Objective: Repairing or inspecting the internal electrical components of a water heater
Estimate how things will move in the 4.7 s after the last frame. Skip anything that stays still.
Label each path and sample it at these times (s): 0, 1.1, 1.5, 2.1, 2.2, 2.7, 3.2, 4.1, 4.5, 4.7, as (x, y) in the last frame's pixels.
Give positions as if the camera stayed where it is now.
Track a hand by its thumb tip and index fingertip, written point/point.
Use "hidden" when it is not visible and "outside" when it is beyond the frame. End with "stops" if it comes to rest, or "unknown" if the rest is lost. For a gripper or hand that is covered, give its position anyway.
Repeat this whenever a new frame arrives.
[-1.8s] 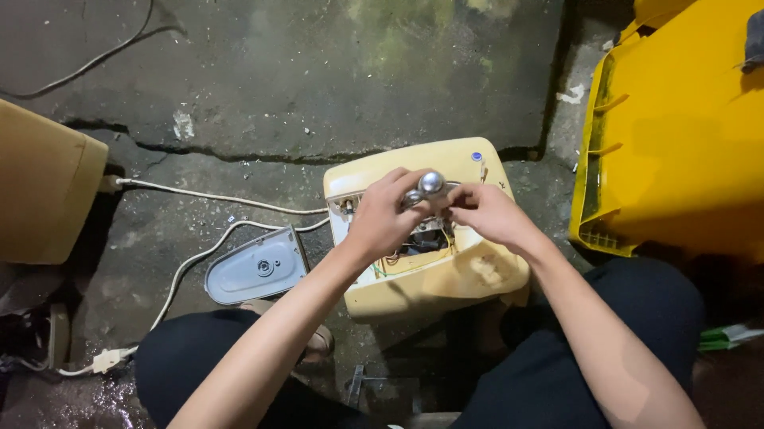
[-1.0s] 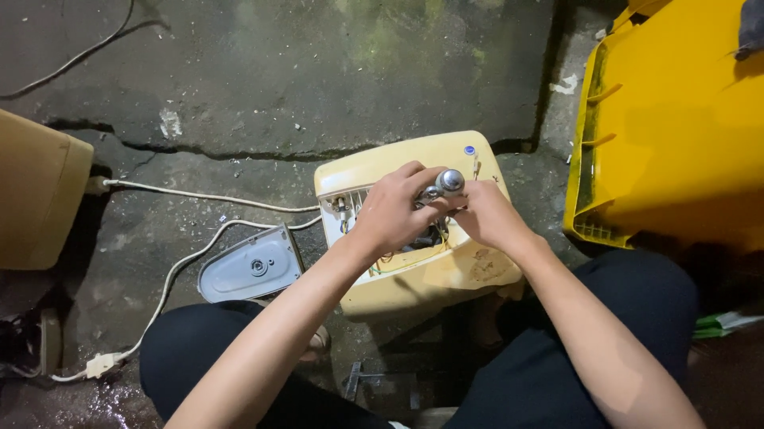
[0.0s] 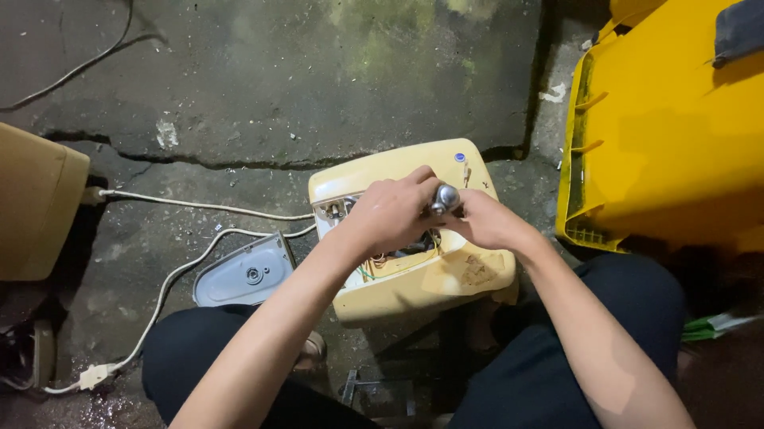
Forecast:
left hand: (441, 222)/(433, 199) (450, 215)/(469, 183) (456, 199)/(453, 175) (458, 213)/(462, 189) (463, 211)/(460, 186) (461, 210)/(469, 188) (458, 207)/(470, 184) (470, 212)/(464, 185) (464, 225)/(475, 194) (455, 227)/(466, 199)
right hand: (443, 219)/(435, 221) (430, 221)/(441, 210) (429, 212)/(443, 202) (428, 222)/(449, 222) (429, 217)/(446, 219) (434, 216)/(448, 207) (436, 214)/(440, 207) (446, 208)/(448, 205) (434, 214)/(428, 186) (431, 219)/(431, 202)

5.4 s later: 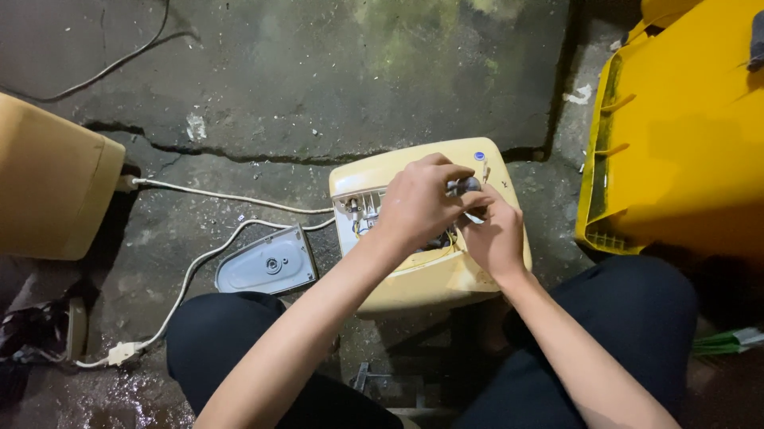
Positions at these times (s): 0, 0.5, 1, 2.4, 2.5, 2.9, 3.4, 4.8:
silver metal screwdriver: (463, 187) (468, 191) (461, 200) (426, 191) (420, 184) (380, 168) (383, 174) (456, 195)
left hand: (482, 196)/(473, 175) (479, 205)/(484, 189) (472, 216)/(494, 193) (444, 207)/(439, 210) (446, 203)/(439, 201) (412, 179)/(404, 173) (415, 185)/(407, 179) (463, 218)/(452, 203)
right hand: (450, 209)/(458, 204) (451, 221)/(470, 212) (450, 220)/(472, 217) (449, 240)/(447, 235) (446, 239)/(446, 234) (447, 243)/(448, 238) (447, 238)/(447, 234) (472, 200)/(457, 176)

